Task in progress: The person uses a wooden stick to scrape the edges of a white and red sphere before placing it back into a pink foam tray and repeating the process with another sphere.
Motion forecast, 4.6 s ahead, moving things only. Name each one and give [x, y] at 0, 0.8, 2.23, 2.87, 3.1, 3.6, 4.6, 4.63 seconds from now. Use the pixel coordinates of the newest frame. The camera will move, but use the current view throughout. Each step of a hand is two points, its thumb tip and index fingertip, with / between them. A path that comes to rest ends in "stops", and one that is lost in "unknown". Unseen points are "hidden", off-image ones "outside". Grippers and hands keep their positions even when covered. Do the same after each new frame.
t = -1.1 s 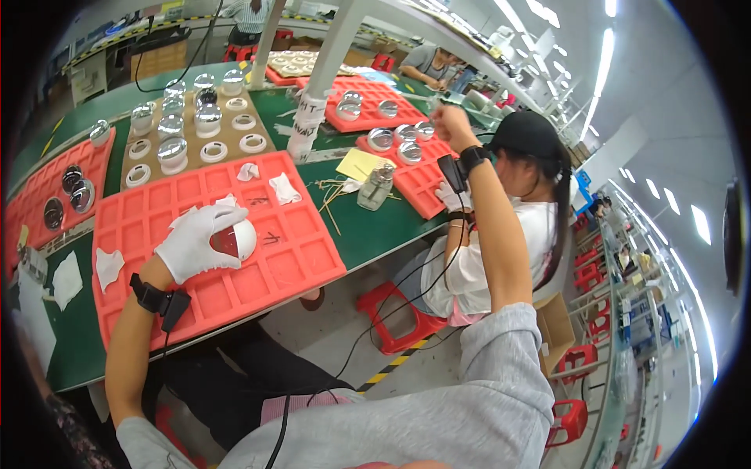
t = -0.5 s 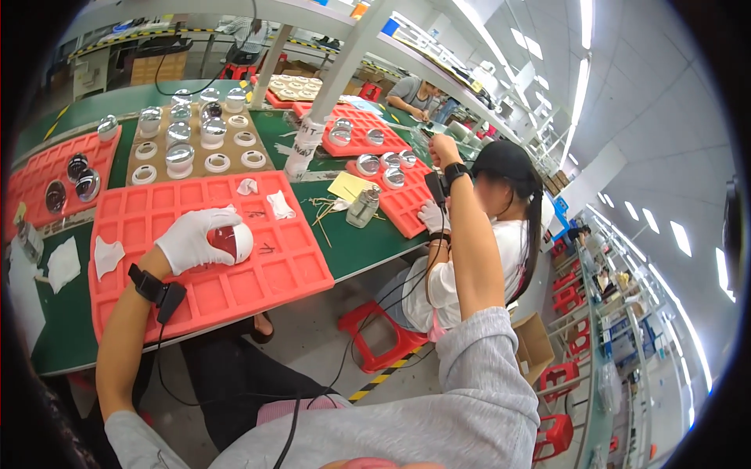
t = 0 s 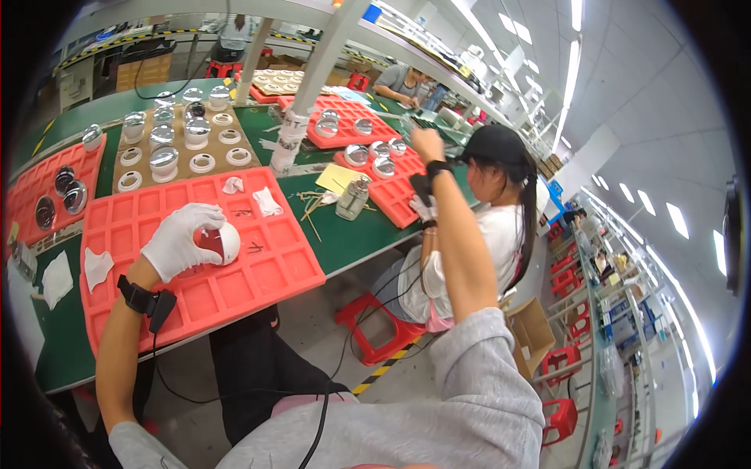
thin wooden stick: hidden hidden hidden [170, 201] [167, 207] [200, 168] [224, 234] [224, 234]
left hand: [210, 266]/[215, 231] [209, 272]/[211, 231] [215, 271]/[208, 238] [217, 266]/[215, 232] [215, 267]/[213, 234] [221, 268]/[207, 225] stops
right hand: [397, 135]/[399, 139] [212, 167]/[215, 168] [170, 187]/[178, 195] [175, 212]/[186, 212] [171, 211]/[185, 211] [196, 190]/[192, 187] [230, 237]/[221, 231] [230, 237]/[221, 231]

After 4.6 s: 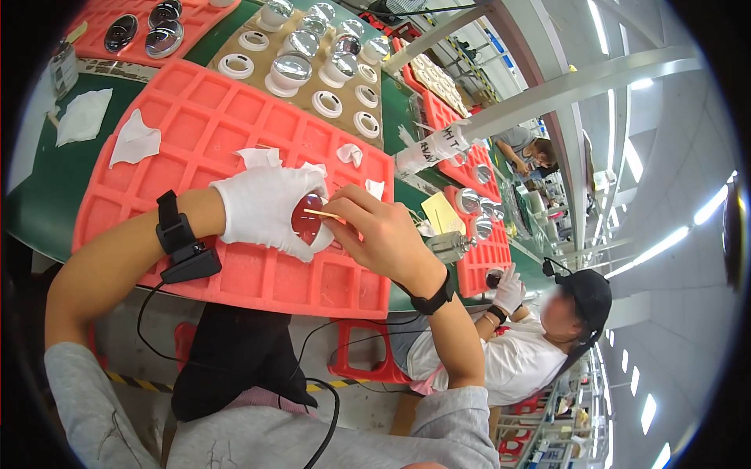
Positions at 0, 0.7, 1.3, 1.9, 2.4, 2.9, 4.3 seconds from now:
white and red glass sphere: [315, 220] [309, 220] [290, 213] [278, 208] [271, 208] [277, 207] [288, 219]
thin wooden stick: [332, 217] [335, 209] [300, 200] [282, 188] [248, 173] [266, 196] [341, 235]
left hand: [309, 253]/[312, 200] [310, 254]/[313, 199] [302, 253]/[315, 198] [293, 253]/[316, 198] [290, 247]/[314, 205] [300, 248]/[322, 199] [295, 254]/[320, 195]
right hand: [335, 225]/[331, 212] [331, 225]/[328, 214] [326, 225]/[322, 206] [321, 217]/[320, 205] [314, 211]/[320, 208] [316, 224]/[326, 213] [363, 258]/[362, 236]

